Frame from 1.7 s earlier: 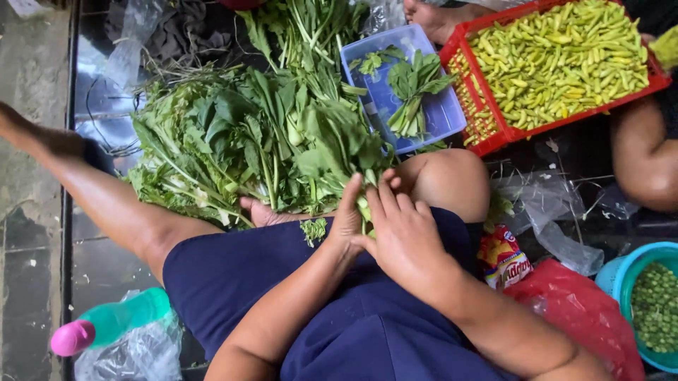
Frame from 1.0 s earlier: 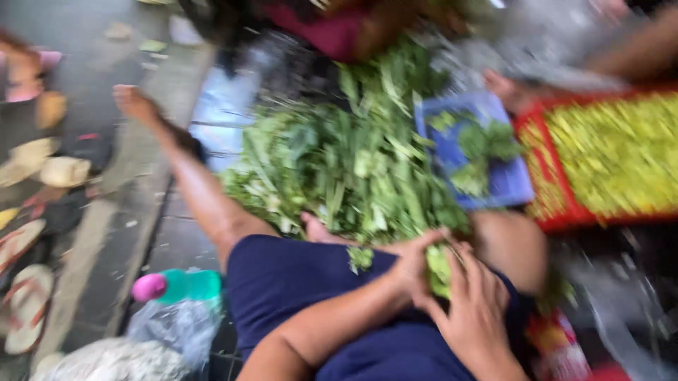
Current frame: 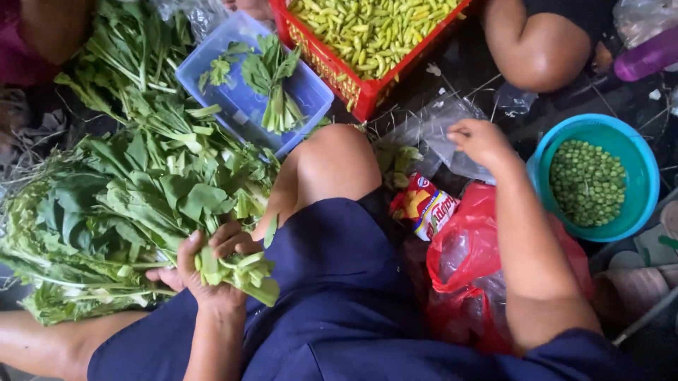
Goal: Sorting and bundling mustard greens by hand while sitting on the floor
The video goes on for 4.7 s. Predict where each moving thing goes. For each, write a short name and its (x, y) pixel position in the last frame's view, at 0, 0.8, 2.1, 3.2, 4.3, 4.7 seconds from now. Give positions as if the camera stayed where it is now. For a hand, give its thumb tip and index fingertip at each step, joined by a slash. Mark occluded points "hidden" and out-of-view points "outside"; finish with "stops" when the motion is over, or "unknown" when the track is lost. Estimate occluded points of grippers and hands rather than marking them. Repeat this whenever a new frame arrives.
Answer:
bunch of mustard greens: (196, 228) (181, 238) (346, 189) (332, 187) (337, 189) (339, 191)
thin pale tying strip: hidden (381, 130) hidden hidden (342, 211) (340, 205)
left hand: (193, 234)/(212, 218) (182, 246)/(196, 247) (357, 215)/(316, 186) (288, 170)/(306, 171) (337, 219)/(334, 216) (332, 207)/(336, 206)
right hand: (452, 139)/(450, 134) (391, 139)/(392, 139) (368, 214)/(366, 206) (343, 219)/(324, 222) (349, 219)/(343, 201) (346, 207)/(342, 207)

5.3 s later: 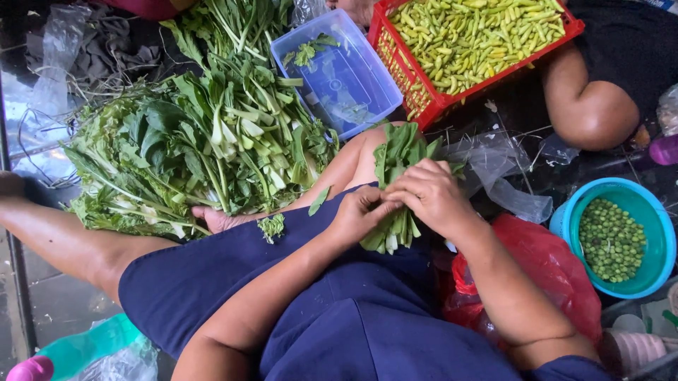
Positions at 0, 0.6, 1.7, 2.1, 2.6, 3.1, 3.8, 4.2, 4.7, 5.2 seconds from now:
left hand: (399, 207)/(393, 205) (394, 206)/(391, 200) (394, 208)/(391, 208) (384, 204)/(386, 204) (398, 213)/(394, 214) (403, 214)/(398, 214) (399, 209)/(388, 165) (395, 207)/(372, 155) (391, 215)/(368, 155) (399, 206)/(400, 189)
right hand: (387, 195)/(391, 192) (398, 229)/(400, 224) (421, 195)/(418, 192) (437, 197)/(440, 199) (395, 193)/(397, 193) (404, 202)/(403, 202) (405, 205)/(404, 201) (407, 205)/(402, 201) (404, 204)/(403, 199) (404, 210)/(405, 205)

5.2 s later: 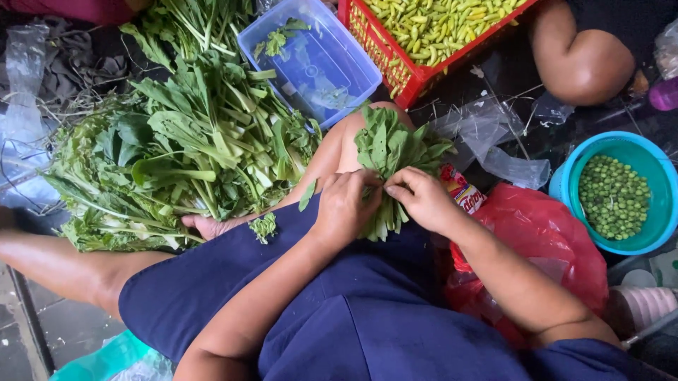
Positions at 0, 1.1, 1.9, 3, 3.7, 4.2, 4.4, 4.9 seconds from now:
bunch of mustard greens: (390, 164) (388, 160) (393, 121) (317, 49) stops
bunch of mustard greens: hidden hidden hidden (205, 96) (207, 96) (219, 97) (219, 105) (153, 44)
left hand: (381, 189)/(379, 172) (370, 191)/(364, 191) (336, 180)/(345, 153) (193, 155)/(177, 159) (189, 159)/(185, 158) (230, 142)/(216, 151) (181, 163)/(211, 154) (218, 182)/(234, 180)
right hand: (388, 192)/(389, 187) (396, 174)/(396, 167) (364, 165)/(365, 147) (217, 153)/(213, 111) (215, 129)/(228, 118) (220, 134)/(246, 113) (240, 128)/(248, 105) (167, 64)/(189, 37)

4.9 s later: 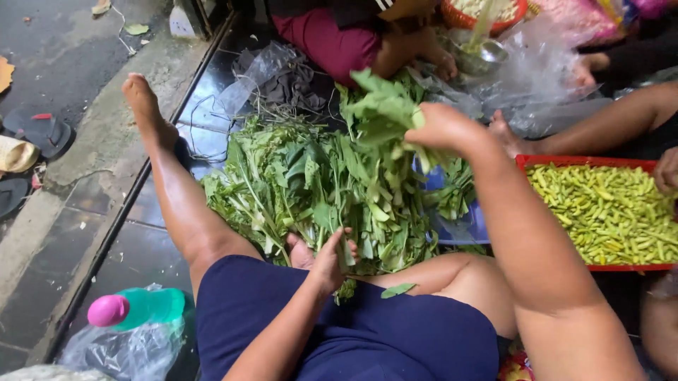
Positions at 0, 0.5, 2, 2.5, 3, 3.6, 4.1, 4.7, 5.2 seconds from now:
bunch of mustard greens: (394, 119) (403, 96) (362, 254) (441, 265) (451, 298) (444, 293) (430, 263) (511, 296) (507, 298)
thin pale tying strip: hidden hidden hidden hidden hidden (621, 294) (637, 278) (516, 333) (495, 342)
left hand: (340, 226)/(348, 231) (362, 248)/(371, 239) (381, 284)/(387, 283) (437, 336)/(435, 330) (437, 339)/(437, 338) (435, 331)/(437, 325) (424, 293)/(426, 302) (525, 344)/(508, 334) (481, 364)/(470, 295)
right hand: (400, 142)/(421, 131) (422, 131)/(420, 114) (344, 323)/(364, 277) (543, 331)/(553, 315) (594, 329)/(593, 327) (610, 303)/(607, 303) outside (517, 335)/(521, 333) (497, 331)/(494, 330)

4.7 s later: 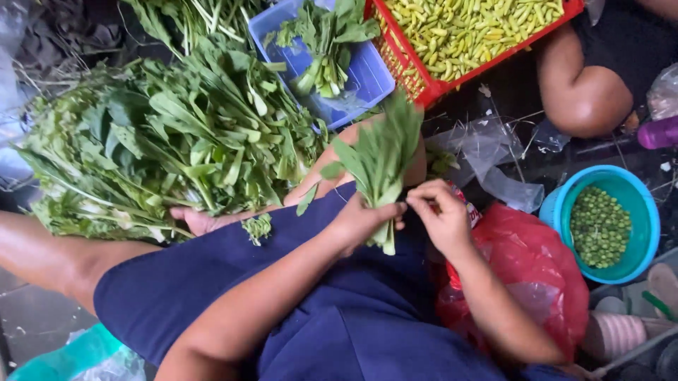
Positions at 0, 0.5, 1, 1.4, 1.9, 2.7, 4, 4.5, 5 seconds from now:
bunch of mustard greens: (381, 171) (384, 174) (379, 182) (392, 178) (393, 182) stops
thin pale tying strip: (408, 199) (387, 221) (358, 199) (391, 202) (396, 200) (399, 218) (403, 206) (396, 214) (392, 209)
left hand: (409, 209)/(399, 205) (391, 244)/(363, 186) (347, 196)/(345, 199) (384, 206)/(385, 203) (394, 212)/(389, 208) (391, 225)/(390, 220) (383, 214)/(381, 214) (394, 214)/(388, 210) (392, 219)/(388, 215)
right hand: (409, 200)/(411, 197) (385, 211)/(382, 211) (375, 215)/(377, 214) (390, 211)/(393, 209) (395, 202)/(395, 201) (407, 224)/(410, 216) (423, 194)/(420, 195) (400, 213)/(406, 210) (397, 211)/(395, 205)

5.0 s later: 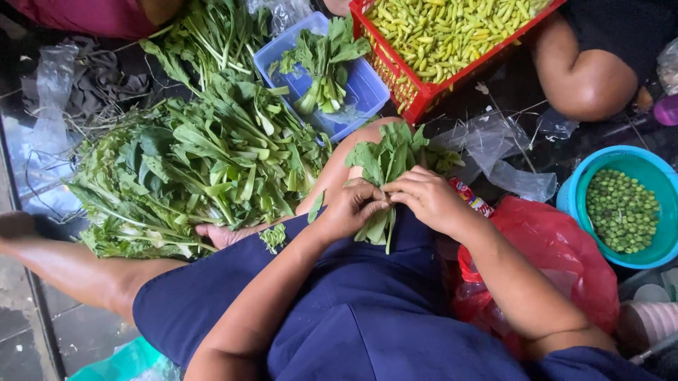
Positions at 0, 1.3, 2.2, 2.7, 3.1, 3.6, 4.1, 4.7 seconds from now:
bunch of mustard greens: (386, 175) (389, 172) (388, 172) (389, 170) (386, 178) (376, 150) (310, 0) (306, 41)
thin pale tying strip: (387, 197) (391, 195) (391, 197) (392, 196) (404, 184) hidden hidden hidden
left hand: (387, 207)/(384, 203) (389, 201)/(384, 190) (393, 198)/(388, 197) (395, 202)/(387, 198) (374, 219)/(363, 195) (357, 197)/(365, 187) (263, 179)/(255, 164) (239, 162)/(211, 150)
right hand: (391, 198)/(389, 193) (394, 199)/(395, 200) (395, 199)/(391, 200) (394, 199)/(394, 197) (403, 196)/(427, 174) (376, 199)/(382, 173) (301, 41)/(305, 9) (273, 116)/(279, 110)

